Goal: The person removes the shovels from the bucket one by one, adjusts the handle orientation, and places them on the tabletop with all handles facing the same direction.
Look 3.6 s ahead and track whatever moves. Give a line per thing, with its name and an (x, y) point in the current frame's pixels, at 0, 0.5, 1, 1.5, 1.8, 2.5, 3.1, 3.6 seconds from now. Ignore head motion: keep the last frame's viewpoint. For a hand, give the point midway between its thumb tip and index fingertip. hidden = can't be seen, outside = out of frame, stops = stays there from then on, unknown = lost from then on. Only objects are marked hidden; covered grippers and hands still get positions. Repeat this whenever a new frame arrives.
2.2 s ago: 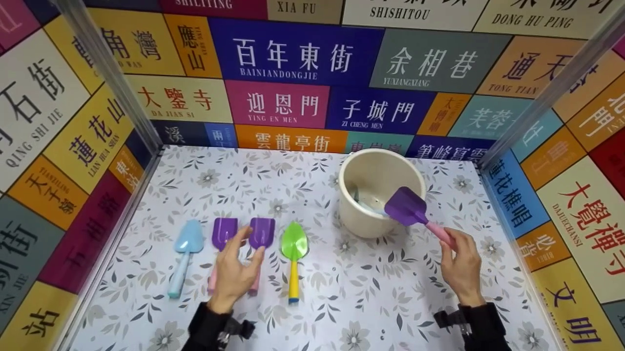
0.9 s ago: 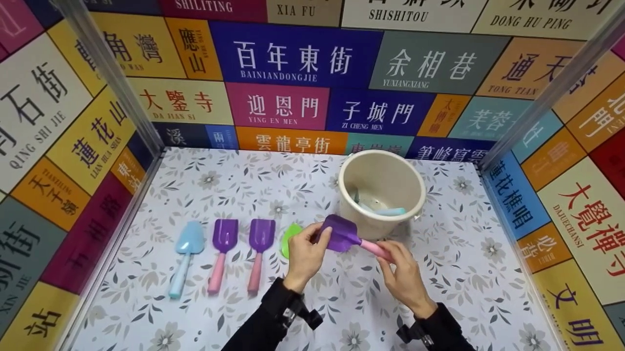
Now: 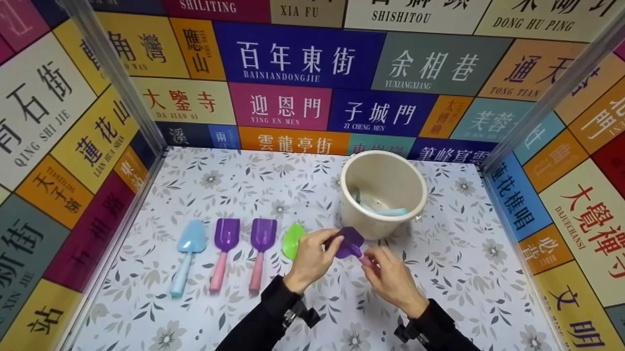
purple shovel with pink handle: (355, 251) (355, 251) (356, 250) (347, 257) (342, 266) stops
left hand: (349, 230) (347, 232) (318, 240) (271, 251) (259, 258) (257, 262) stops
right hand: (371, 255) (369, 257) (369, 258) (358, 270) (354, 278) (345, 275) (348, 273) (377, 254)

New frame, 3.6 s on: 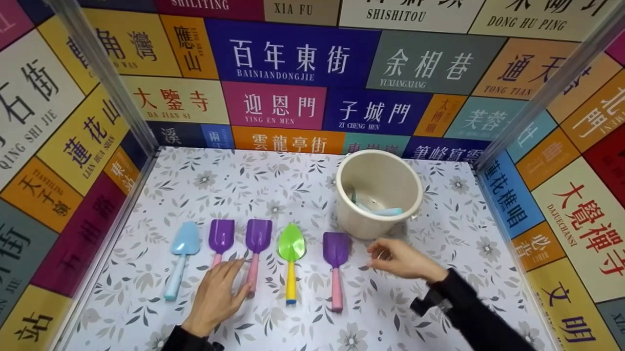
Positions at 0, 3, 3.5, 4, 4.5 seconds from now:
light blue shovel: (382, 212) hidden (378, 204) (396, 187) (391, 201)
left hand: (254, 267) (301, 283) (285, 272) (260, 261) (257, 257)

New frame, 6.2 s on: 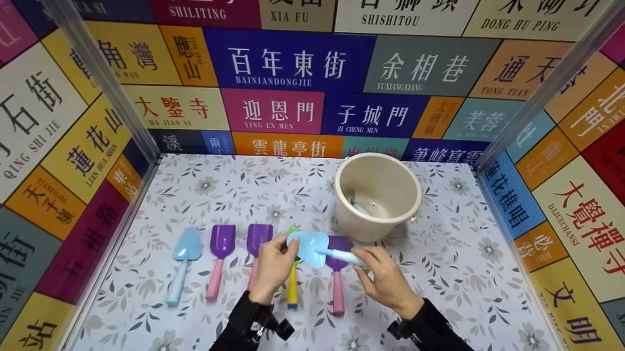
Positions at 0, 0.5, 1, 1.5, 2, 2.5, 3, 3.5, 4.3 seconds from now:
light blue shovel: (324, 252) (330, 257) (331, 258) (343, 255) (368, 257) (385, 259) (387, 269) (386, 274) (384, 275)
left hand: (304, 242) (314, 237) (319, 239) (316, 243) (281, 254) (252, 264) (248, 266) stops
right hand: (360, 255) (355, 262) (353, 263) (363, 264) (386, 269) (403, 275) (401, 291) (396, 291) (393, 289)

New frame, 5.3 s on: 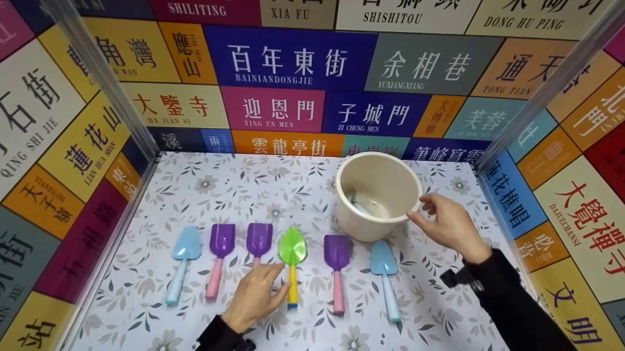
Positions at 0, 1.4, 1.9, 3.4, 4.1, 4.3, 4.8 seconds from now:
light blue shovel: (358, 207) (358, 207) (357, 204) (379, 198) (392, 209) (390, 212) (360, 227)
left hand: (292, 270) (317, 280) (320, 283) (284, 270) (267, 258) (270, 248) (296, 225)
right hand: (420, 204) (362, 205) (365, 208) (403, 202) (421, 219) (418, 222) (392, 235)

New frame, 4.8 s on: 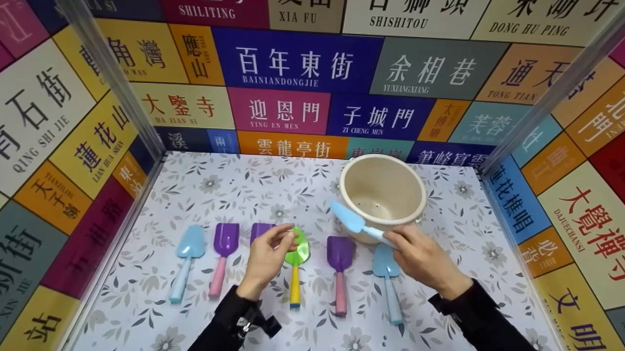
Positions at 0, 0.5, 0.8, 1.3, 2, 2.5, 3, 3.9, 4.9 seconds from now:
light blue shovel: (363, 228) (329, 255) (328, 256) (326, 249) (334, 260) (335, 262) (341, 258) (435, 247) (437, 272)
left hand: (300, 225) (315, 229) (313, 233) (311, 224) (325, 235) (327, 235) (328, 238) (259, 254) (242, 265)
right hand: (395, 237) (361, 256) (359, 258) (365, 253) (354, 264) (354, 266) (361, 264) (442, 259) (444, 282)

